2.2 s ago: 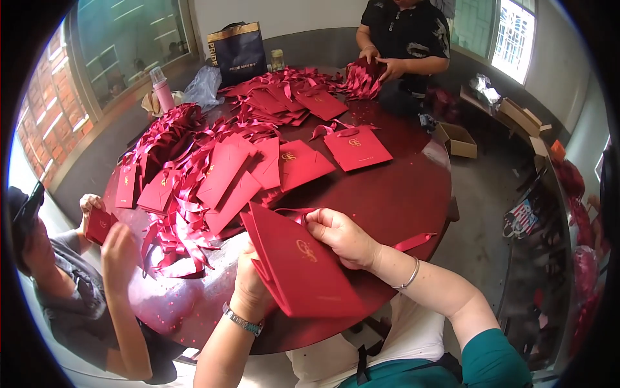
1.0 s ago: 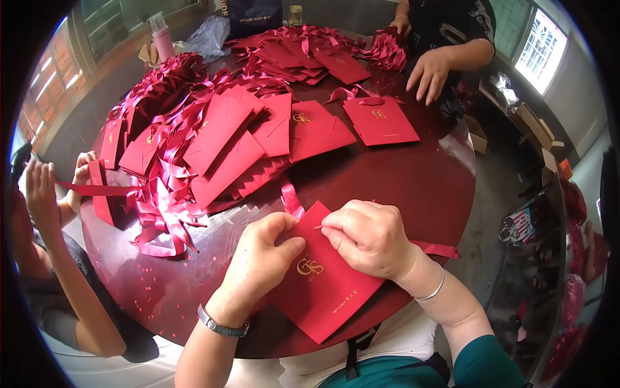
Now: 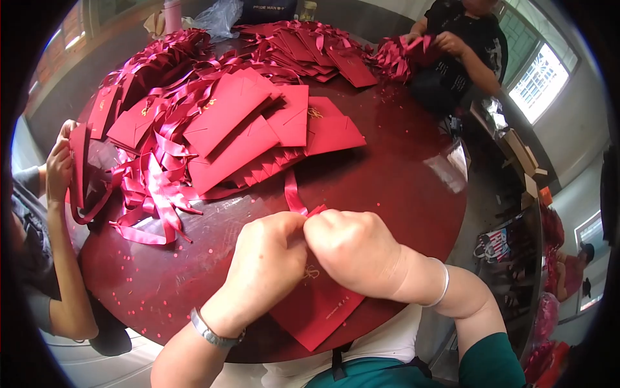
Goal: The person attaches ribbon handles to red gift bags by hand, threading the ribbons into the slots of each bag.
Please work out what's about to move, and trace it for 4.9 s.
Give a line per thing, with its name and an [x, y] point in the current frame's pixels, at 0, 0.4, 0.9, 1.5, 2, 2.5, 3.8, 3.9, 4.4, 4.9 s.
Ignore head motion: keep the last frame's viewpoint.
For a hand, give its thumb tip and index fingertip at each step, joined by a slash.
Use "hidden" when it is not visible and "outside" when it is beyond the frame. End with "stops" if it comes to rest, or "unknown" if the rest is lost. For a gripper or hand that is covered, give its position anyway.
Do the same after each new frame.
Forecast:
red paper gift bag with gold logo: [315, 296] [323, 290] [328, 294] [323, 297] [310, 283] [306, 291] [312, 289] [306, 297] [301, 289] [319, 259]
pink satin ribbon: [412, 262] [395, 269] [399, 288] [327, 304] [324, 301] [351, 304] [399, 232] [396, 258] [298, 222] [305, 206]
left hand: [305, 239]/[311, 230] [310, 245]/[323, 226] [320, 259]/[329, 243] [316, 260]/[328, 243] [292, 235]/[298, 217] [291, 224]/[294, 206] [300, 244]/[297, 229] [290, 254]/[282, 237] [284, 245]/[278, 232] [272, 235]/[268, 220]
right hand: [322, 241]/[323, 237] [325, 216]/[317, 214] [335, 241]/[326, 241] [324, 201]/[322, 205] [358, 211]/[350, 199] [353, 283]/[348, 274] [483, 138]/[398, 95] [488, 151]/[400, 126] [305, 253]/[304, 247] [314, 211]/[315, 206]

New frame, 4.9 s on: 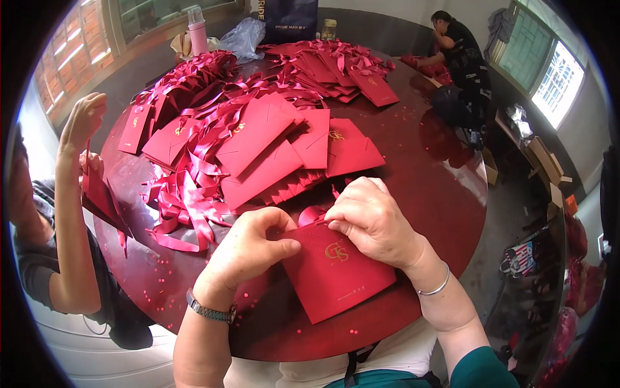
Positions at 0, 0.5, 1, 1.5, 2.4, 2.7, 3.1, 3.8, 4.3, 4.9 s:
red paper gift bag with gold logo: [336, 270] [335, 277] [346, 280] [340, 269] [333, 251] [338, 253] [338, 252] [336, 255] [335, 225] [348, 207]
pink satin ribbon: [325, 222] [311, 235] [325, 232] [330, 235] [327, 233] [330, 225] [328, 232] [327, 234] [322, 233] hidden
left hand: [295, 247]/[292, 234] [300, 242]/[301, 237] [318, 258]/[323, 245] [314, 245]/[318, 236] [317, 248]/[318, 230] [323, 245]/[320, 230] [314, 237]/[320, 230] [317, 244]/[319, 237] [310, 243]/[312, 232] [312, 242]/[318, 226]
right hand: [333, 227]/[333, 222] [324, 236]/[324, 230] [334, 231]/[334, 227] [344, 237]/[341, 233] [337, 236]/[338, 237] [341, 227]/[342, 225] [340, 232]/[337, 227] [334, 238]/[337, 235] [329, 235]/[332, 237] [330, 230]/[335, 231]

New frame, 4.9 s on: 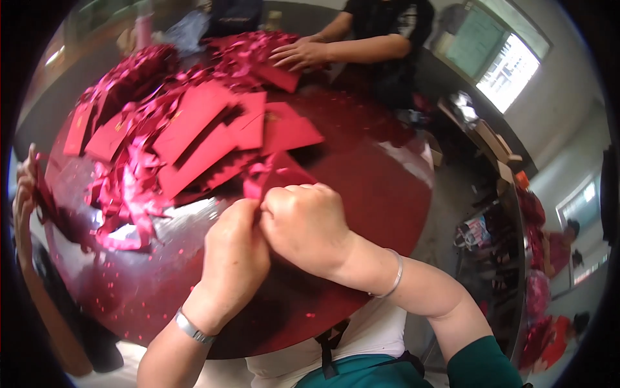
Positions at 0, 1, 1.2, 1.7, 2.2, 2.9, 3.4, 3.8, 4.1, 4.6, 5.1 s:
red paper gift bag with gold logo: [286, 184] [304, 211] [328, 231] [312, 269] [312, 278] [321, 293] [312, 295] [304, 289] [304, 285] [314, 269] [317, 254]
pink satin ribbon: hidden hidden hidden [348, 281] [350, 290] [351, 316] [309, 277] [303, 272] [300, 258] [294, 232] [300, 217]
left hand: [253, 225]/[256, 207] [255, 229]/[255, 207] [267, 233]/[279, 211] [269, 237]/[277, 225] [273, 240]/[279, 232] [283, 254]/[284, 245] [279, 260]/[290, 240] [272, 260]/[281, 242] [267, 259]/[274, 245] [274, 251]/[274, 238] [272, 237]/[274, 225]
right hand: [269, 210]/[275, 212] [258, 220]/[261, 219] [284, 221]/[291, 205] [290, 218]/[284, 215] [286, 232]/[279, 230] [299, 246]/[293, 243] [310, 177]/[308, 173] [332, 240]/[321, 242] [324, 215]/[322, 218] [333, 191]/[332, 189] [348, 236]/[340, 226]

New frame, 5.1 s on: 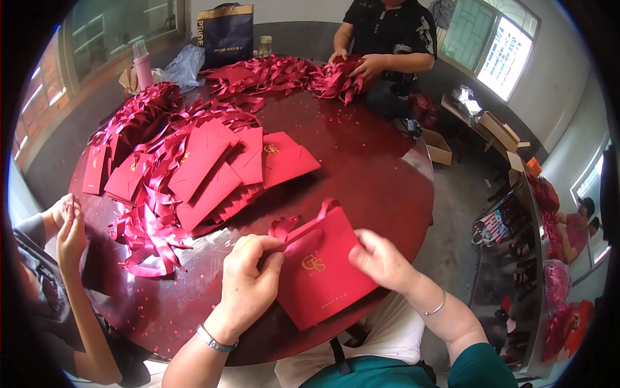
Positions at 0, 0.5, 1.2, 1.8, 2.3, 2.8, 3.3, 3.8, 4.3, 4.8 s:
red paper gift bag with gold logo: [320, 269] [320, 265] [346, 159] [353, 159] stops
pink satin ribbon: [303, 238] [297, 238] [344, 142] stops
red paper gift bag with gold logo: [199, 160] [199, 160] [199, 160] [216, 177] [263, 233] [253, 261] [282, 271] [288, 276] [286, 290] [283, 291]
pink satin ribbon: hidden hidden hidden hidden [195, 138] [195, 138] [201, 132] [272, 161] [288, 187] [284, 192]
left hand: [279, 257]/[280, 247] [279, 242]/[267, 214] [257, 238]/[253, 223] [223, 221]/[211, 207] [249, 232]/[224, 206] [236, 235]/[222, 228] [263, 243]/[258, 236] [265, 246]/[262, 238] [267, 258]/[274, 248] [269, 261]/[274, 251]
right hand: [347, 251]/[342, 242] [350, 261]/[337, 240] [366, 153]/[374, 136] [230, 198]/[218, 177] [293, 261]/[275, 247] [288, 280]/[273, 274] [210, 162]/[208, 163] [304, 202]/[297, 197] [290, 257]/[286, 252] [292, 256]/[289, 252]

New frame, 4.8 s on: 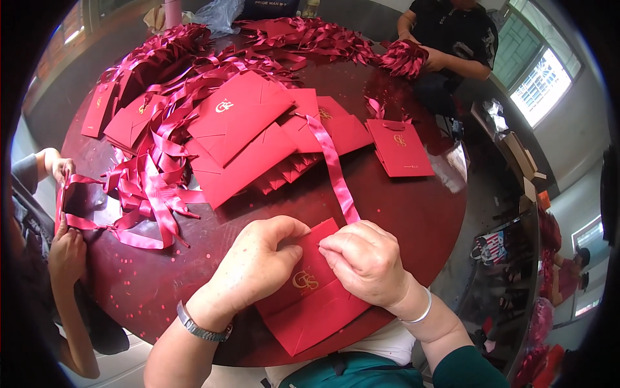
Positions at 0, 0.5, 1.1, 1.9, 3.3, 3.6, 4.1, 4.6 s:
red paper gift bag with gold logo: [310, 289] [311, 303] [323, 314] [318, 311] [301, 282] [302, 281] [306, 276] [311, 272]
pink satin ribbon: [335, 170] [333, 168] [328, 191] [335, 218] [371, 257] [343, 288] hidden hidden
left hand: [298, 251]/[304, 238] [298, 252]/[308, 240] [314, 269]/[324, 266] [314, 268]/[324, 259] [282, 234]/[282, 223] [282, 232]/[282, 222] [269, 226]/[272, 194] [277, 240]/[280, 221]
right hand: [327, 249]/[327, 245] [316, 245]/[322, 229] [344, 265]/[339, 264] [336, 175]/[340, 178] [420, 291]/[413, 274] [382, 356]/[382, 347] [278, 230]/[284, 229] [321, 219]/[318, 211]

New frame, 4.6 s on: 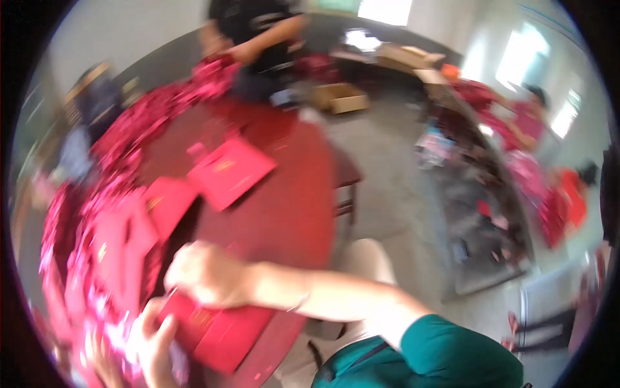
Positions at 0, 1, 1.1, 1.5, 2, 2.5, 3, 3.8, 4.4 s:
red paper gift bag with gold logo: [215, 325] [198, 312] [199, 311] [210, 309] [211, 309] [217, 306] [206, 306] [198, 300] [210, 300]
pink satin ribbon: hidden [192, 275] [193, 276] [193, 271] [197, 272] [198, 271] [192, 271] [183, 264] [195, 265]
left hand: [173, 320]/[171, 306] [186, 318]/[176, 307] [185, 316]/[176, 306] [192, 312]/[194, 308] [193, 311]/[192, 308] [196, 311]/[197, 302] [190, 313]/[184, 302] [178, 305]/[181, 295] [183, 302]/[189, 295]
right hand: [181, 291]/[177, 287] [196, 305]/[194, 306] [196, 306]/[197, 308] [197, 300]/[198, 300] [202, 304]/[202, 305] [202, 299]/[205, 301] [199, 301]/[202, 303] [189, 292]/[189, 287] [198, 298]/[198, 297]

